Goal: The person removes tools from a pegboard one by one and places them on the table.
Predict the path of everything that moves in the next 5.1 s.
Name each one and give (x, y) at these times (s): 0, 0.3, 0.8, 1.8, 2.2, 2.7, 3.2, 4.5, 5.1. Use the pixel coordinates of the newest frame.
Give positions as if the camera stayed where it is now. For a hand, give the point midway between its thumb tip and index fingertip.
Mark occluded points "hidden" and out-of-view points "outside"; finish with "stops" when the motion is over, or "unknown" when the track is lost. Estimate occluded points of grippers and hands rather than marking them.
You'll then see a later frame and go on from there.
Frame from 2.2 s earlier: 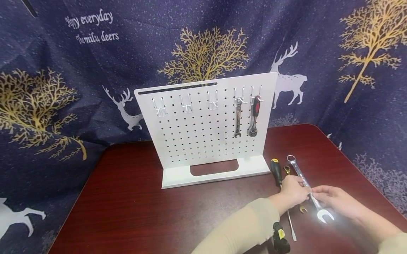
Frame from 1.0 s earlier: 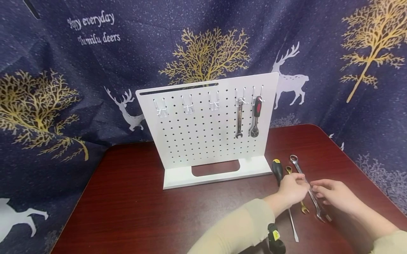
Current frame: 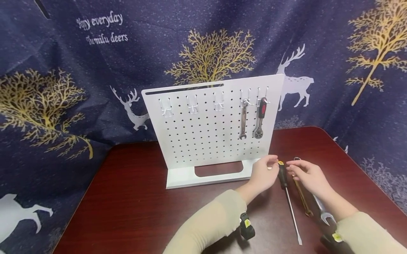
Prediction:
small silver combination wrench: (244, 120) (244, 120) (244, 120) (245, 119) (245, 120) (247, 126) (251, 130) (273, 144) (297, 157)
left hand: (278, 161) (264, 152) (248, 136) (242, 117) (244, 117) (248, 123) (252, 126) (273, 137) (295, 147)
right hand: (289, 165) (278, 158) (265, 145) (248, 128) (246, 131) (245, 145) (248, 152) (275, 165) (301, 180)

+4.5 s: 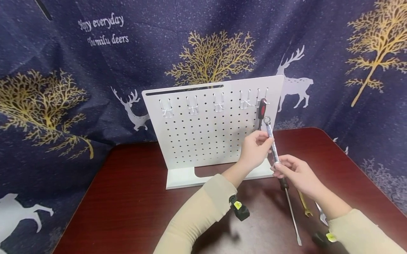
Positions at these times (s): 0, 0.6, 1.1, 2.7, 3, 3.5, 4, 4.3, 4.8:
small silver combination wrench: (273, 145) (296, 157) (308, 168) (320, 184) (320, 187) stops
left hand: (272, 138) (294, 148) (306, 159) unknown
right hand: (275, 165) (301, 181) (316, 188) (328, 194) (327, 196) (326, 196) (325, 191) (322, 183) (309, 172)

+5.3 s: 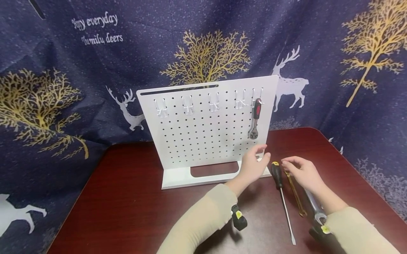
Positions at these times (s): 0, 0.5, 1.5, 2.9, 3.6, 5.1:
ratchet with red and black handle: (256, 119) (256, 119) (256, 121) (262, 127) (271, 136) (303, 165)
left hand: (268, 149) (251, 130) (256, 118) (262, 125) (272, 133) (304, 163)
right hand: (284, 162) (271, 146) (255, 138) (260, 149) (269, 155) (308, 177)

